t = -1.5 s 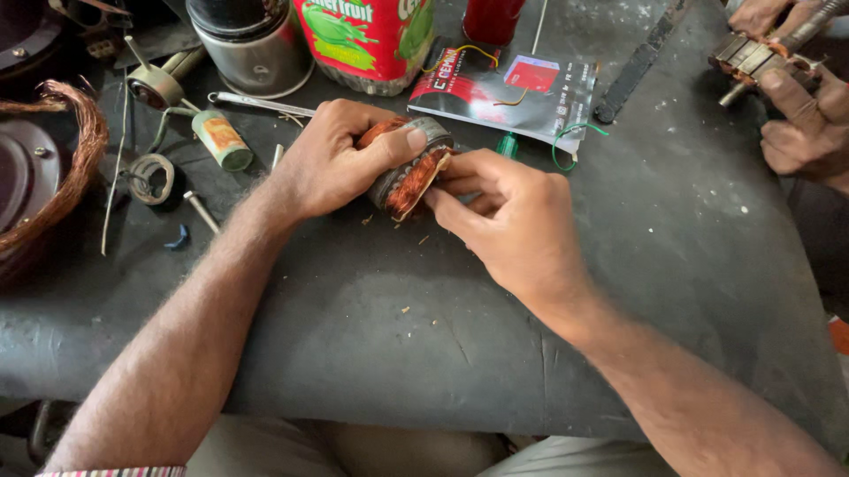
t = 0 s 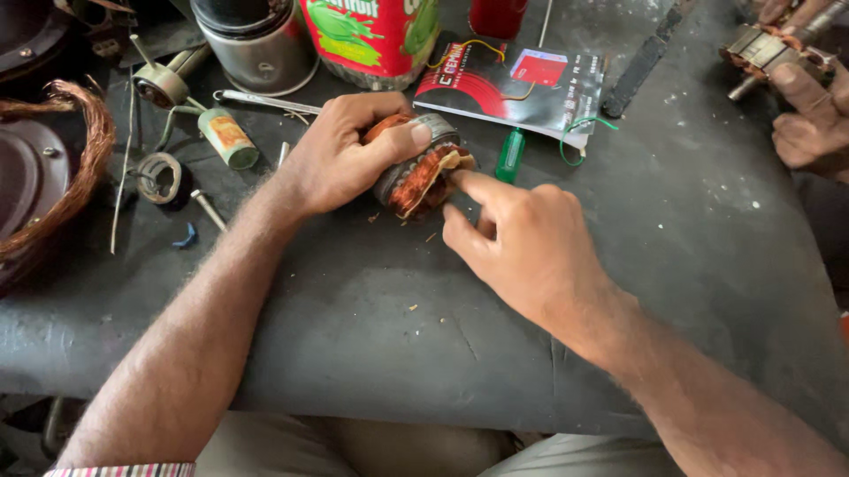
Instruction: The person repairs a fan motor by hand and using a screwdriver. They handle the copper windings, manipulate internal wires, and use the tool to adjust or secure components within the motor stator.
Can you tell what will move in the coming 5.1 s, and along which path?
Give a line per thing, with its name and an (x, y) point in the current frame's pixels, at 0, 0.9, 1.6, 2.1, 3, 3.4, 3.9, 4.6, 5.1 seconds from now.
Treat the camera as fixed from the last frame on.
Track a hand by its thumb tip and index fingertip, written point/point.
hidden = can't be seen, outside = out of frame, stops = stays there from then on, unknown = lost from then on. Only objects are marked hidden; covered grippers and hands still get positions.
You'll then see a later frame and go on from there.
left hand: (422, 132)/(389, 144) (424, 137)/(389, 150) (420, 135)/(389, 159) (420, 135)/(385, 157) (422, 134)/(387, 146) (418, 134)/(374, 152) (420, 136)/(387, 150) (419, 136)/(381, 153) (421, 137)/(381, 160)
right hand: (448, 212)/(454, 190) (428, 207)/(423, 191) (434, 226)/(424, 206) (450, 202)/(441, 191) (433, 193)/(441, 180) (429, 211)/(411, 200) (437, 206)/(454, 200) (442, 202)/(434, 187) (434, 208)/(444, 195)

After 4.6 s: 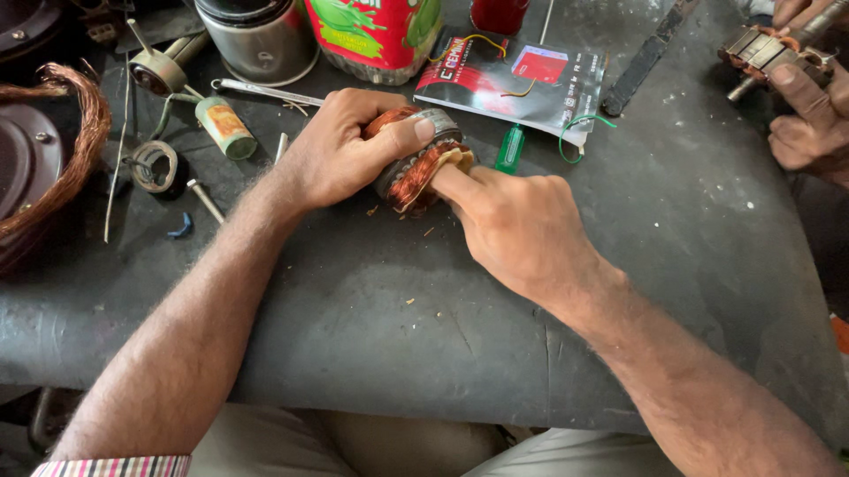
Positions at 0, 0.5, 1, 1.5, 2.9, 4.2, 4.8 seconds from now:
motor stator with copper windings: (419, 159) (419, 158) (415, 157) (373, 108) (413, 166) stops
left hand: (425, 129)/(385, 146) (426, 130)/(384, 152) (418, 127)/(382, 152) (384, 68)/(338, 103) (420, 141)/(375, 149) (417, 138)/(391, 142) (416, 136)/(382, 148)
right hand: (446, 195)/(438, 180) (438, 201)/(448, 188) (447, 253)/(461, 226) (383, 228)/(405, 214) (449, 216)/(444, 201) (424, 202)/(414, 195) (456, 208)/(454, 194)

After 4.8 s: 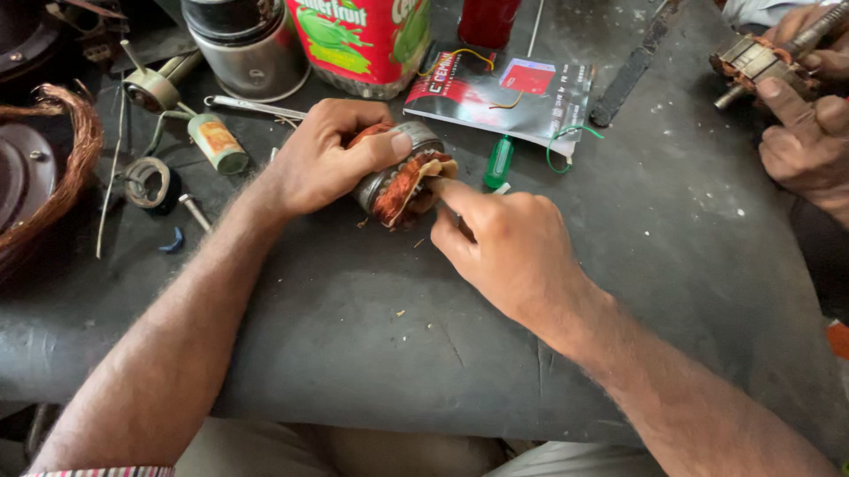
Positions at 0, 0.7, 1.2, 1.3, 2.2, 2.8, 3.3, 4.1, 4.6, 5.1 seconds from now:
motor stator with copper windings: (402, 172) (395, 174) (398, 178) (401, 174) (399, 174) (406, 173) (402, 168) (384, 174) (392, 167) (398, 167)
yellow-handled screwdriver: outside outside outside outside outside outside outside (522, 181) (474, 229) (472, 216)
left hand: (402, 145)/(370, 158) (399, 148)/(374, 162) (401, 153)/(384, 154) (405, 154)/(385, 152) (405, 153)/(365, 172) (409, 151)/(382, 163) (413, 144)/(364, 159) (393, 144)/(362, 151) (408, 140)/(386, 167) (414, 139)/(388, 160)
right hand: (442, 215)/(440, 201) (419, 230)/(433, 203) (440, 192)/(453, 185) (462, 169)/(488, 168) (502, 115)/(523, 129) (582, 27)/outside (619, 23)/(634, 4) (519, 133)/(523, 123) (448, 239)/(440, 200) (449, 217)/(444, 196)

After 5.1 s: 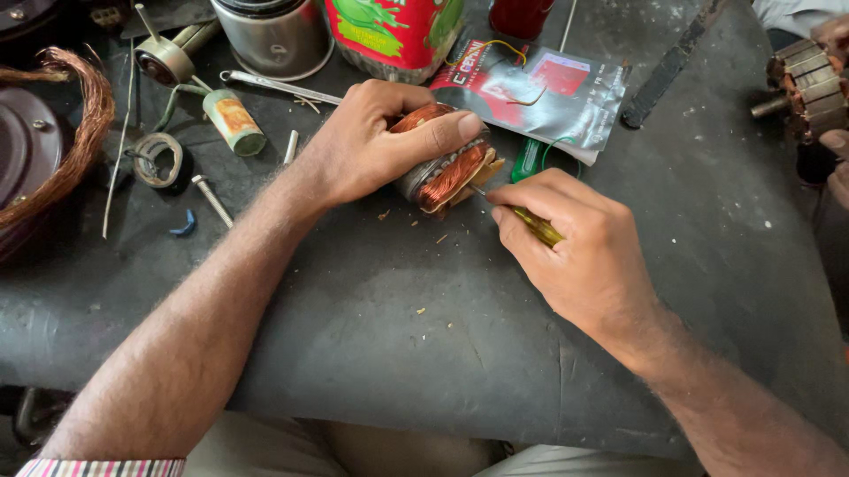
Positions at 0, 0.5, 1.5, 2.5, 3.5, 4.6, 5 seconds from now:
yellow-handled screwdriver: (527, 217) (535, 217) (535, 213) (546, 213) (534, 214) (533, 219) (522, 218)
left hand: (470, 130)/(430, 150) (467, 128)/(428, 149) (466, 123)/(431, 141) (465, 124)/(446, 140) (465, 126)/(423, 148) (464, 126)/(421, 145) (466, 124)/(414, 147)

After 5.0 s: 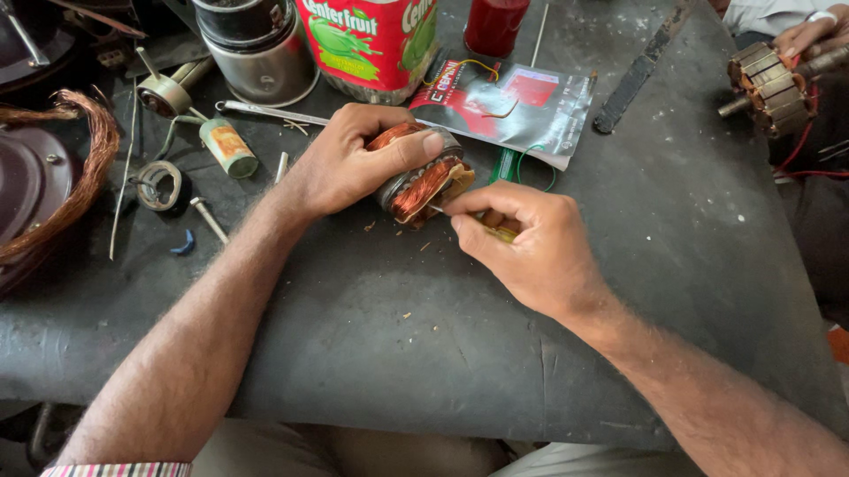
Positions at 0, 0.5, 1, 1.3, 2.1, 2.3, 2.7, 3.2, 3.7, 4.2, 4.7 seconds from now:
yellow-handled screwdriver: (487, 227) (487, 229) (475, 220) (489, 198) (513, 196) (507, 202) (503, 205) (506, 204) (510, 196) (500, 196) (498, 202)
left hand: (435, 144)/(392, 167) (430, 145)/(433, 149) (425, 141)/(405, 153) (418, 130)/(403, 138) (418, 127)/(411, 161) (418, 133)/(415, 163) (423, 133)/(398, 163) (420, 133)/(398, 168) (417, 131)/(417, 160) (415, 131)/(433, 153) (415, 133)/(406, 165)
right hand: (459, 225)/(454, 210) (454, 229)/(452, 212) (463, 230)/(457, 194) (469, 200)/(474, 183) (505, 193)/(499, 176) (497, 202)/(496, 185) (495, 202)/(491, 189) (499, 204)/(495, 193) (509, 186)/(498, 181) (510, 192)/(495, 185) (507, 198)/(487, 194)

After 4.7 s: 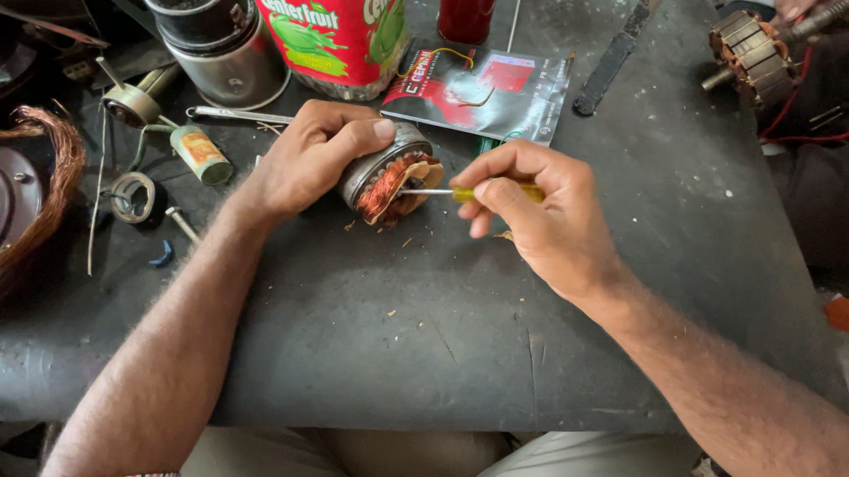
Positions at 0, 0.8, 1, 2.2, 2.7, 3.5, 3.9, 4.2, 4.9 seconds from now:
motor stator with copper windings: (390, 172) (388, 173) (390, 173) (388, 175) (379, 175) (344, 184) stops
yellow-handled screwdriver: (475, 193) (469, 201) (478, 190) (468, 194) (482, 192) (400, 231) (448, 219) stops
left hand: (385, 128)/(381, 162) (387, 131)/(367, 164) (386, 131)/(368, 164) (385, 132)/(372, 167) (364, 137)/(386, 141) (343, 123)/(331, 168) (344, 120)/(336, 165) (348, 115)/(340, 169) (353, 118)/(330, 181)
right hand: (481, 189)/(462, 187) (464, 200)/(461, 164) (475, 183)/(481, 144) (476, 188)/(473, 158) (486, 187)/(481, 168) (408, 214)/(400, 196) (367, 207)/(390, 201) (383, 204)/(398, 202) (381, 220)/(379, 192)

